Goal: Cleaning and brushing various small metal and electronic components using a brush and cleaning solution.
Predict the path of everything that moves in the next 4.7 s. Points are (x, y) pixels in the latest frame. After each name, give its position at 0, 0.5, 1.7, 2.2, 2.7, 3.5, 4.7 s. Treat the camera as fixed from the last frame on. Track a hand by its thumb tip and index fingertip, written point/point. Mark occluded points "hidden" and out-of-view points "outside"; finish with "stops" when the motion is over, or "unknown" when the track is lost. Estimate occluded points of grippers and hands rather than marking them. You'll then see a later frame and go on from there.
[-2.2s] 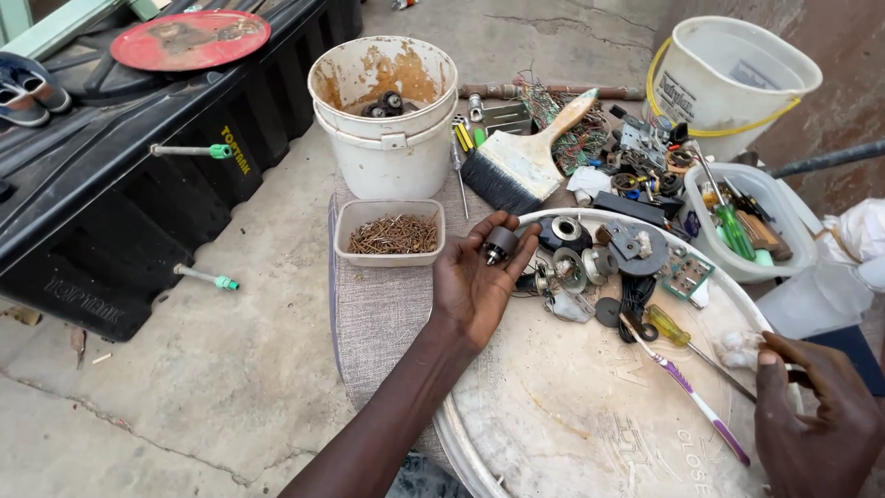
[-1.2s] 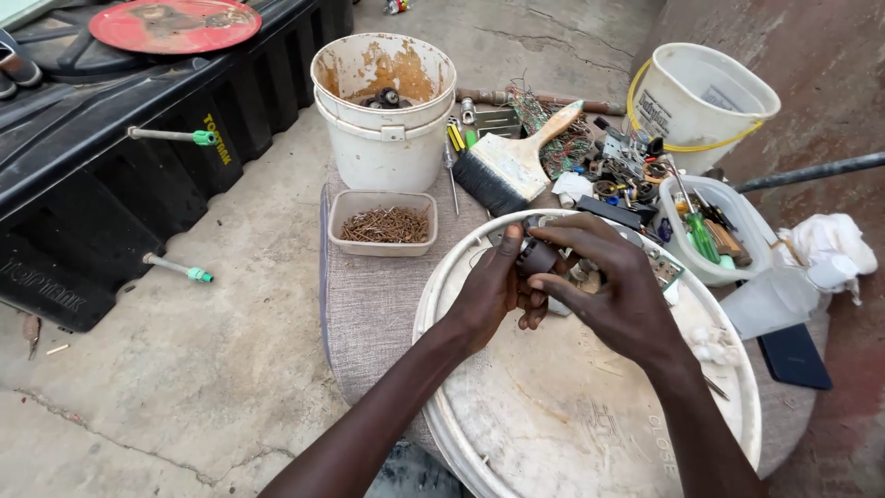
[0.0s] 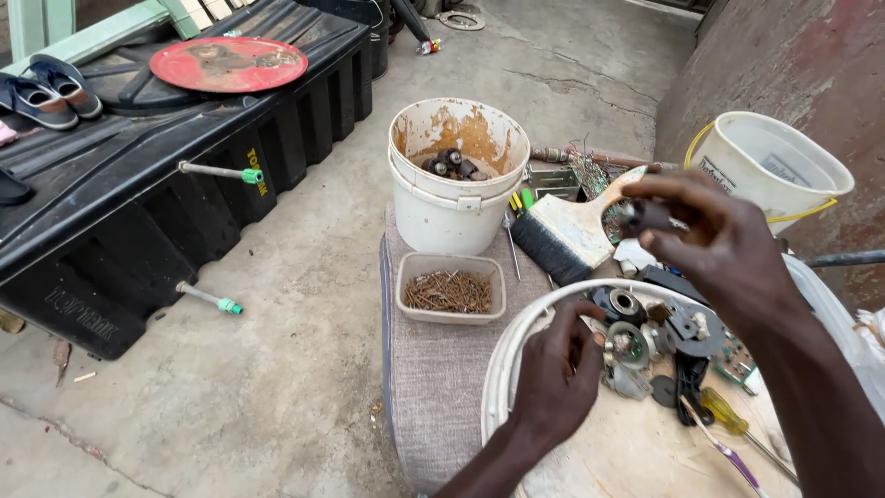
small cylindrical motor rotor: (644, 217) (488, 120) hidden hidden hidden hidden hidden
round black housing with metal bearing: (618, 306) (618, 306) (618, 306) (607, 299) (696, 302) (749, 282) (761, 301)
left hand: (599, 338)/(604, 321) (597, 331)/(600, 297) (564, 327)/(566, 287) (576, 334)/(582, 301) (658, 308)/(659, 269) (755, 328)/(789, 238) (768, 344)/(830, 258)
right hand: (642, 244)/(621, 196) (494, 139)/(466, 119) (697, 307)/(676, 276) (592, 321)/(615, 302) (743, 302)/(695, 266) (790, 286)/(761, 262) (784, 291)/(759, 296)

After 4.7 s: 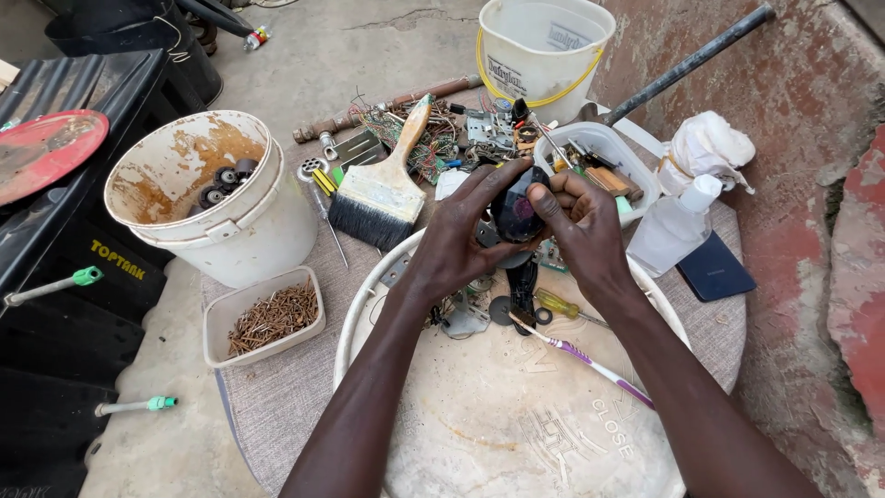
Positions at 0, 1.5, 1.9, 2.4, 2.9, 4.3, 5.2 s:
round black housing with metal bearing: (520, 206) (366, 158) (344, 178) (349, 180) (378, 178) (433, 163) (433, 170)
wide paintbrush with wooden handle: (383, 192) (383, 192) (398, 174) (423, 177) (501, 155) (537, 138) (471, 143)
left hand: (536, 245)/(530, 147) (380, 184)/(359, 127) (325, 180)/(327, 151) (336, 180)/(338, 147) (358, 162)/(381, 146) (403, 133)/(444, 135) (430, 147)/(452, 147)
right hand: (538, 185)/(529, 197) (496, 200)/(495, 178) (395, 183)/(413, 182) (425, 166)/(432, 149) (499, 169)/(507, 145) (512, 172)/(549, 128) (451, 164)/(482, 107)

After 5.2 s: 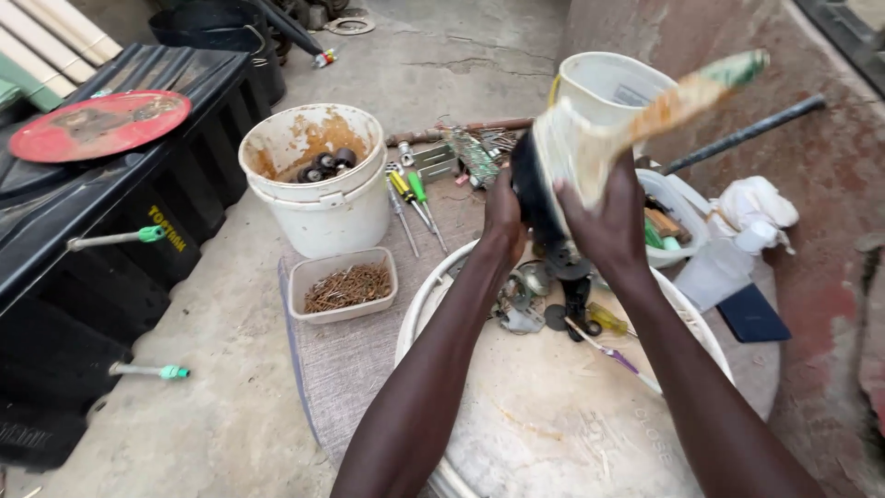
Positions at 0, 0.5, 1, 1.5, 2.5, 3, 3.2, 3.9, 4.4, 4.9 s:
round black housing with metal bearing: (521, 185) (522, 188) (528, 189) (513, 190) (501, 183) (499, 182) (499, 187) (514, 192) (503, 190) (491, 185)
wide paintbrush with wooden handle: (586, 159) (606, 145) (630, 148) (606, 196) (584, 227) (631, 196) (580, 200) (604, 134) (588, 168) (618, 155)
left hand: (515, 167)/(533, 171) (513, 151)/(533, 159) (526, 158)/(534, 166) (492, 169)/(505, 165) (489, 162)/(512, 173) (494, 147)/(511, 165) (491, 163)/(520, 154) (502, 153)/(521, 160) (478, 159)/(506, 157) (478, 158)/(489, 166)
right hand: (561, 175)/(596, 133) (574, 161)/(610, 136) (594, 164)/(629, 139) (565, 213)/(601, 180) (563, 254)/(583, 227) (602, 220)/(629, 189) (552, 226)/(581, 204) (576, 148)/(621, 114) (562, 188)/(596, 154) (585, 177)/(620, 147)

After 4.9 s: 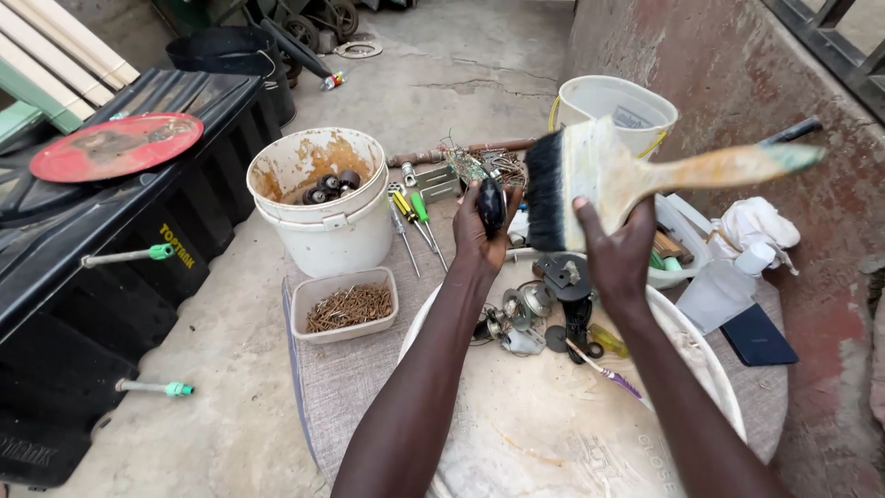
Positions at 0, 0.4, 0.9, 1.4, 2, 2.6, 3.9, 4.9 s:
round black housing with metal bearing: (491, 206) (502, 211) (517, 217) (492, 213) (465, 209) (493, 214) (452, 190) (508, 208)
wide paintbrush with wooden handle: (608, 180) (573, 198) (638, 182) (566, 214) (584, 218) (580, 213) (477, 206) (454, 226)
left hand: (478, 180)/(488, 188) (495, 177)/(522, 186) (505, 180)/(541, 187) (474, 190)/(513, 196) (438, 191)/(476, 182) (500, 185)/(508, 190) (424, 177)/(445, 167) (485, 177)/(518, 183)
right hand: (580, 200)/(613, 171) (542, 219)/(579, 190) (606, 199)/(647, 167) (543, 235)/(561, 215) (566, 236)/(578, 208) (536, 222)/(580, 201) (464, 216)/(473, 226) (698, 307)/(734, 276)

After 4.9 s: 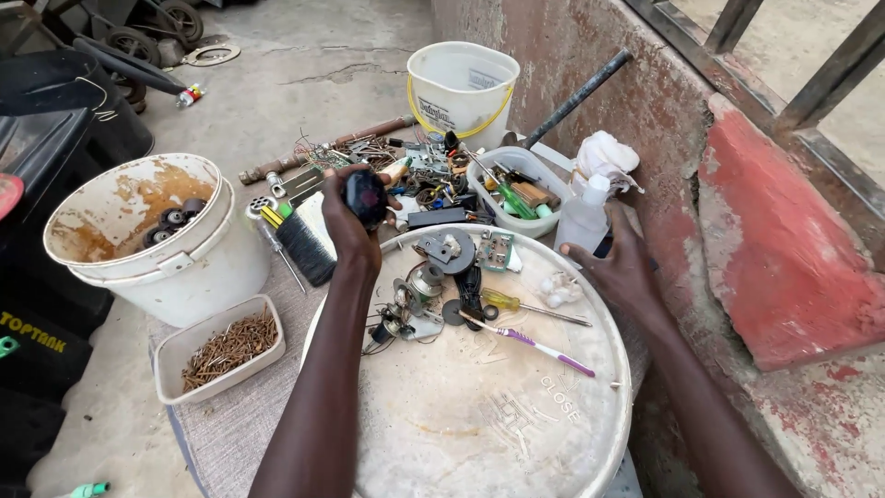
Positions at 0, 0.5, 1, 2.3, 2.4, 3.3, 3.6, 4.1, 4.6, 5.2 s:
round black housing with metal bearing: (365, 196) (424, 210) (442, 231) (459, 240) (462, 241) (427, 225) (427, 222) (432, 223) (436, 227) (416, 226)
clear plastic bottle with white cap: (584, 220) (570, 214) (515, 219) (512, 226) (510, 226) (489, 243) (481, 243) (514, 237) (569, 218) (573, 224)
left hand: (330, 171)/(368, 168) (403, 189)/(438, 181) (414, 211)/(442, 204) (419, 209)/(462, 207) (420, 209)/(461, 207) (380, 209)/(432, 199) (378, 207)/(432, 191) (391, 212)/(441, 197) (391, 210)/(444, 198) (372, 205)/(425, 197)
right hand: (562, 245)/(584, 208) (561, 231)/(584, 131) (497, 234)/(470, 203) (498, 236)/(470, 203) (497, 237)/(470, 200) (481, 256)/(457, 207) (469, 254)/(446, 213) (508, 235)/(495, 205) (559, 213)/(573, 186) (579, 242)/(611, 201)

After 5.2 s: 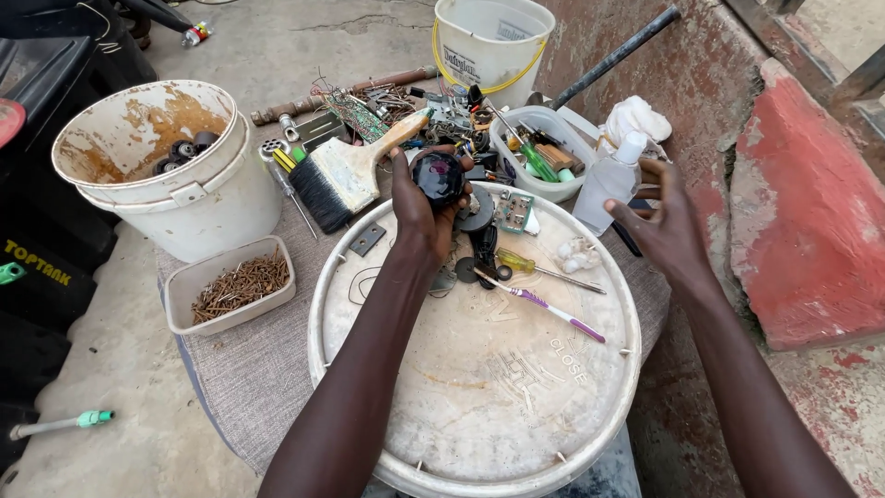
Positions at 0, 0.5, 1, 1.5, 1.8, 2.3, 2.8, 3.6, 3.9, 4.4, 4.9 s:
purple and white toothbrush: (541, 303) (553, 256) (510, 209) (503, 209) (489, 206) (474, 220) (479, 199) (479, 216) (482, 208) (479, 204) (485, 206)
left hand: (394, 152)/(449, 149) (383, 152)/(469, 151) (392, 156)/(469, 147) (385, 147)/(463, 140) (385, 143)/(465, 140) (376, 142)/(470, 147) (370, 138)/(466, 150) (368, 131)/(460, 128) (359, 140)/(449, 126) (349, 147)/(451, 142) (366, 147)/(423, 147)
right hand: (607, 208)/(646, 168) (547, 264)/(536, 269) (526, 231)/(517, 228) (512, 225)/(499, 216) (500, 226)/(492, 216) (487, 231)/(479, 228) (496, 226)/(489, 208) (494, 231)/(482, 221) (500, 231)/(483, 214) (489, 220)/(471, 207) (494, 227)/(480, 212)

